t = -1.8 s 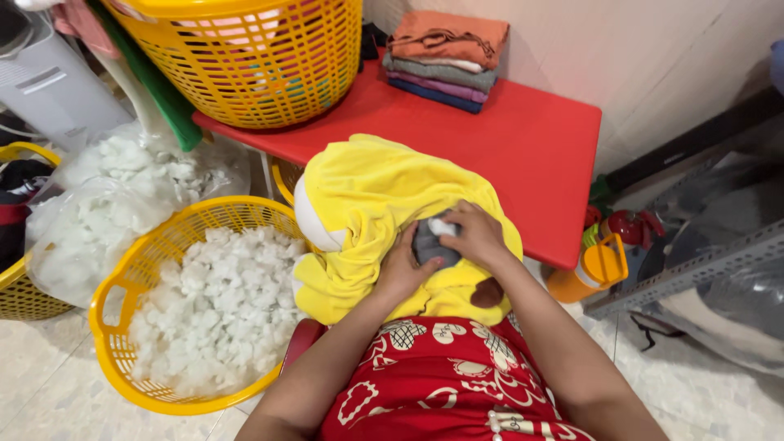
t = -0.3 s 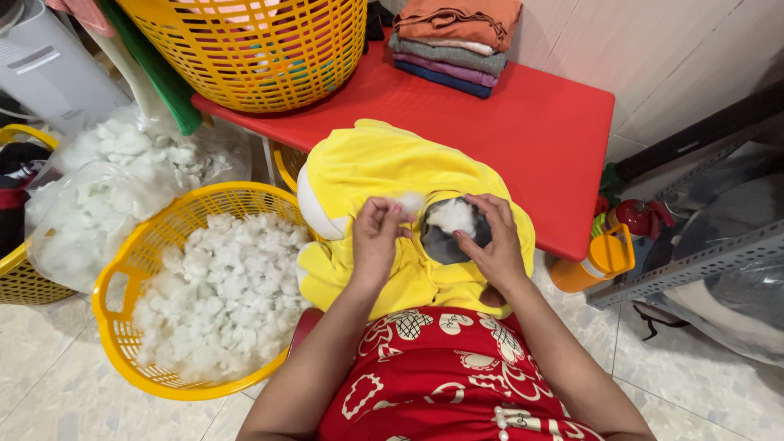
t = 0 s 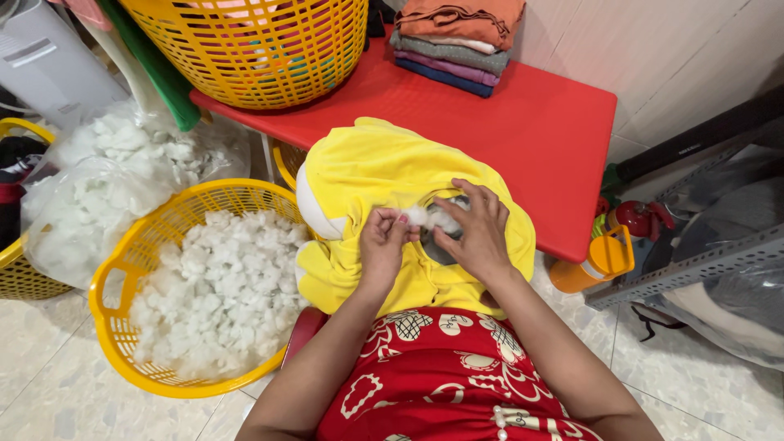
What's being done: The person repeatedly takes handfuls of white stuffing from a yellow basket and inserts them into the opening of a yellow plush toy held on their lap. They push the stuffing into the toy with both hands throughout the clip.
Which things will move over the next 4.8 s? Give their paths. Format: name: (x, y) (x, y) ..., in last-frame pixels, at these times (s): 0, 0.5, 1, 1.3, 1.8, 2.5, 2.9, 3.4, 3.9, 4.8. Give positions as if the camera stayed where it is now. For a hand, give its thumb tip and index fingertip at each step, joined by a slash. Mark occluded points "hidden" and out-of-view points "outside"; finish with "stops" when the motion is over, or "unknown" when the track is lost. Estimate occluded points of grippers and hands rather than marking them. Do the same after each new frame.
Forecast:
white stuffing clump: (416, 217) (433, 221) (421, 224) (423, 235) (428, 224) (428, 239) (435, 237) (426, 235) (430, 229) (230, 248)
left hand: (403, 216)/(400, 215) (409, 222)/(415, 211) (414, 231)/(413, 222) (418, 238)/(418, 229) (420, 233)/(425, 224) (427, 242)/(428, 229) (440, 253)/(437, 217) (428, 247)/(426, 236) (429, 243)/(428, 225) (240, 244)/(237, 243)
right hand: (437, 236)/(438, 207) (467, 210)/(456, 192) (449, 233)/(450, 203) (462, 218)/(463, 214) (431, 251)/(431, 240) (482, 202)/(485, 194) (448, 236)/(447, 226) (446, 213)/(449, 207) (447, 223)/(442, 212) (434, 267)/(422, 252)

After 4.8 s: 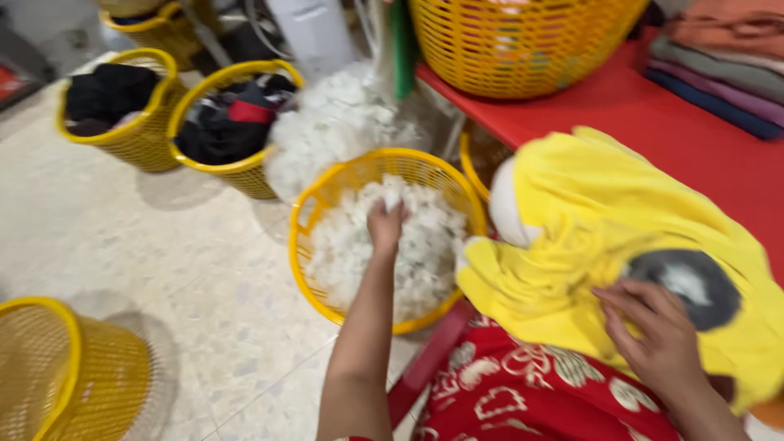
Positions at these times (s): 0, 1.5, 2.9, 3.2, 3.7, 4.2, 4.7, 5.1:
yellow plush toy: (612, 257) (643, 245) (611, 235) (606, 237) stops
white stuffing clump: hidden (660, 271) (659, 271) (682, 279) (684, 283) (719, 289) (666, 281) (661, 279)
left hand: (400, 198)/(397, 196) (636, 293)/(650, 251) (626, 274)/(620, 249) (649, 290)/(647, 275) (664, 292)/(677, 264) (662, 282)/(657, 270) (641, 284)/(648, 263) (651, 296)/(653, 262)
right hand: (605, 311)/(598, 288) (650, 292)/(671, 270) (651, 296)/(675, 263) (718, 298)/(719, 287) (681, 302)/(699, 262) (758, 309)/(746, 288) (705, 299)/(690, 286) (692, 293)/(684, 282)

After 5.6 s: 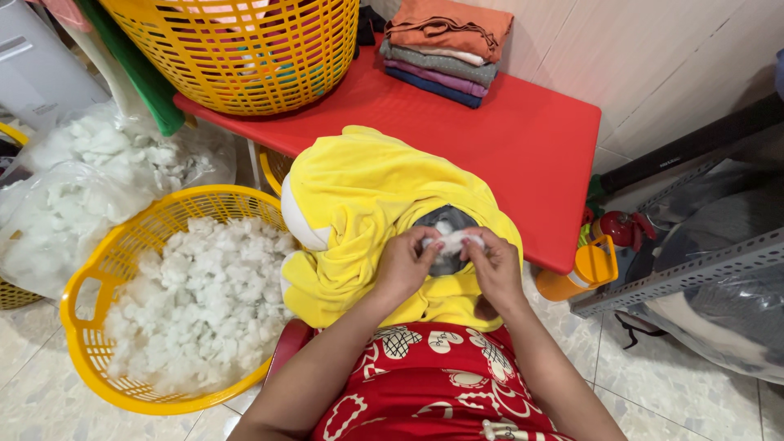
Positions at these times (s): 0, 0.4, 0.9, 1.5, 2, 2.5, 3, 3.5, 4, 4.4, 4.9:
white stuffing clump: (451, 241) (430, 235) (414, 240) (384, 239) (273, 246) hidden hidden hidden hidden hidden hidden
left hand: (440, 247)/(438, 242) (415, 238)/(420, 236) (402, 239)/(409, 231) (371, 217)/(383, 216) (248, 221)/(266, 225) (170, 302)/(195, 308) (290, 315)/(275, 309) (253, 224)/(257, 227) (441, 241)/(434, 219) (441, 244)/(434, 207) (450, 253)/(444, 233)
right hand: (466, 242)/(459, 234) (508, 219)/(500, 214) (452, 242)/(446, 225) (384, 253)/(379, 227) (282, 272)/(257, 230) (298, 265)/(272, 241) (468, 238)/(458, 220) (460, 237)/(456, 230) (454, 243)/(449, 222) (443, 237)/(455, 212) (457, 252)/(455, 240)

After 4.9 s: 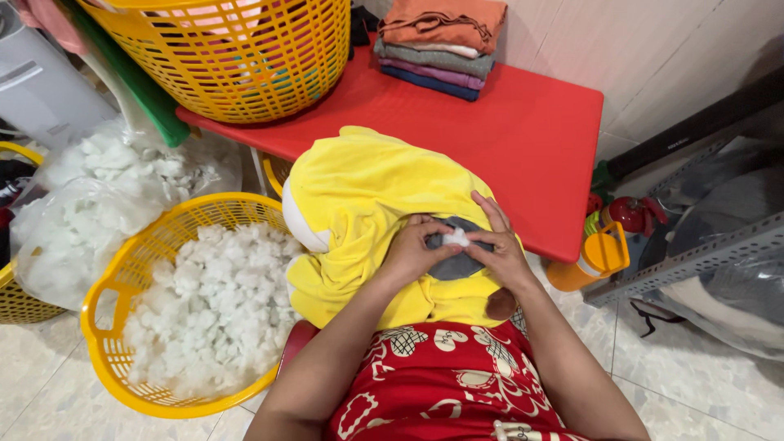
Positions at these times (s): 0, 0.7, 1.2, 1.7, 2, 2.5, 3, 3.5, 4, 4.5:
white stuffing clump: (456, 238) (454, 242) (452, 236) (447, 235) (445, 238) (449, 246) (450, 236) (444, 238) (439, 234) (385, 197)
left hand: (457, 252)/(450, 232) (444, 249)/(445, 237) (437, 242)/(441, 234) (428, 252)/(435, 238) (427, 255)/(432, 243) (427, 255)/(429, 241) (437, 249)/(443, 220) (435, 236)/(438, 226) (428, 235)/(431, 226) (386, 200)/(389, 192)
right hand: (465, 251)/(462, 240) (456, 253)/(462, 235) (457, 252)/(456, 228) (458, 241)/(460, 224) (455, 236)/(456, 227) (479, 238)/(477, 232) (469, 235)/(472, 224) (474, 230)/(473, 222) (464, 243)/(465, 236) (454, 246)/(458, 238)

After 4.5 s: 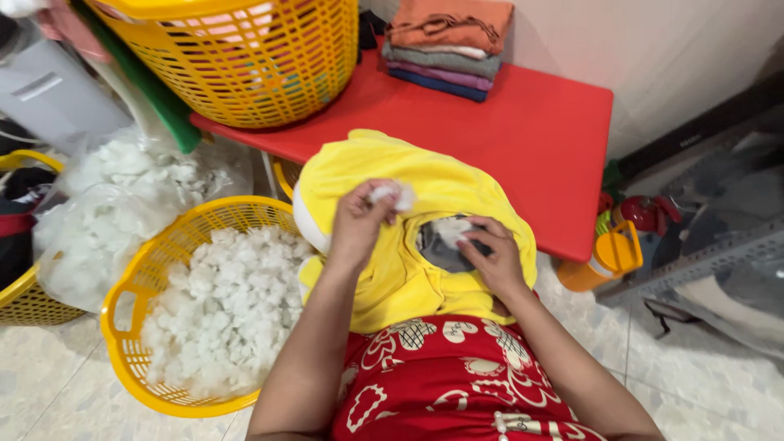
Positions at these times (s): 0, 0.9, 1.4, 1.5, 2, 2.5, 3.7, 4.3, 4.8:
white stuffing clump: (392, 195) (439, 244) (439, 235) (425, 236) hidden hidden hidden hidden hidden
white stuffing clump: hidden hidden hidden hidden (448, 226) (448, 226) (457, 233) (474, 226) (442, 252)
left hand: (394, 198)/(396, 191) (447, 252)/(445, 228) (444, 236)/(446, 221) (442, 233)/(445, 220) (256, 249)/(233, 268) (419, 251)/(420, 239) (440, 267)/(443, 254) (460, 253)/(460, 225) (444, 253)/(450, 234)
right hand: (460, 244)/(464, 236) (457, 230)/(459, 221) (457, 233)/(456, 220) (442, 252)/(437, 223) (462, 233)/(457, 215) (453, 250)/(453, 216) (473, 247)/(472, 224) (488, 238)/(487, 229) (448, 270)/(444, 247)

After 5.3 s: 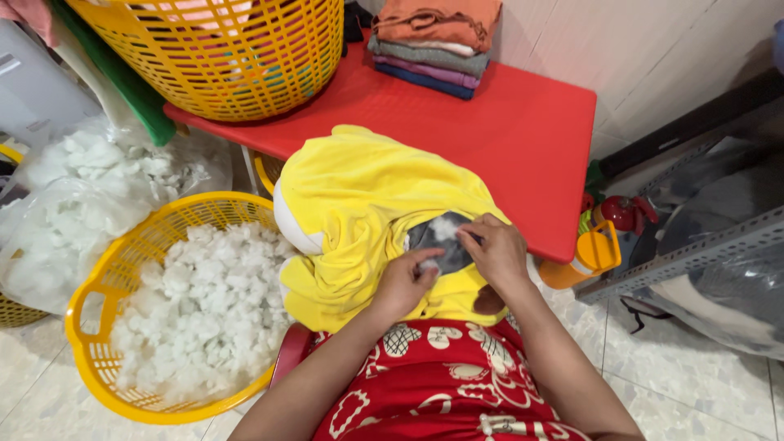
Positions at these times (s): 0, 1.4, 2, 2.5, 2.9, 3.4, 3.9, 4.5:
white stuffing clump: (428, 265) (253, 222) hidden hidden hidden hidden hidden hidden
white stuffing clump: hidden (441, 229) (441, 229) (440, 226) (437, 231) (454, 246) (444, 238) (466, 242)
left hand: (436, 272)/(442, 253) (251, 223)/(247, 215) (230, 280)/(208, 283) (417, 255)/(422, 237) (428, 268)/(426, 243) (425, 265)/(426, 239) (433, 272)/(438, 251) (434, 277)/(443, 253)
right hand: (459, 234)/(461, 228) (448, 259)/(444, 231) (435, 247)/(438, 219) (446, 237)/(449, 230) (433, 244)/(441, 226) (470, 252)/(465, 247) (443, 260)/(448, 225) (493, 241)/(484, 240)

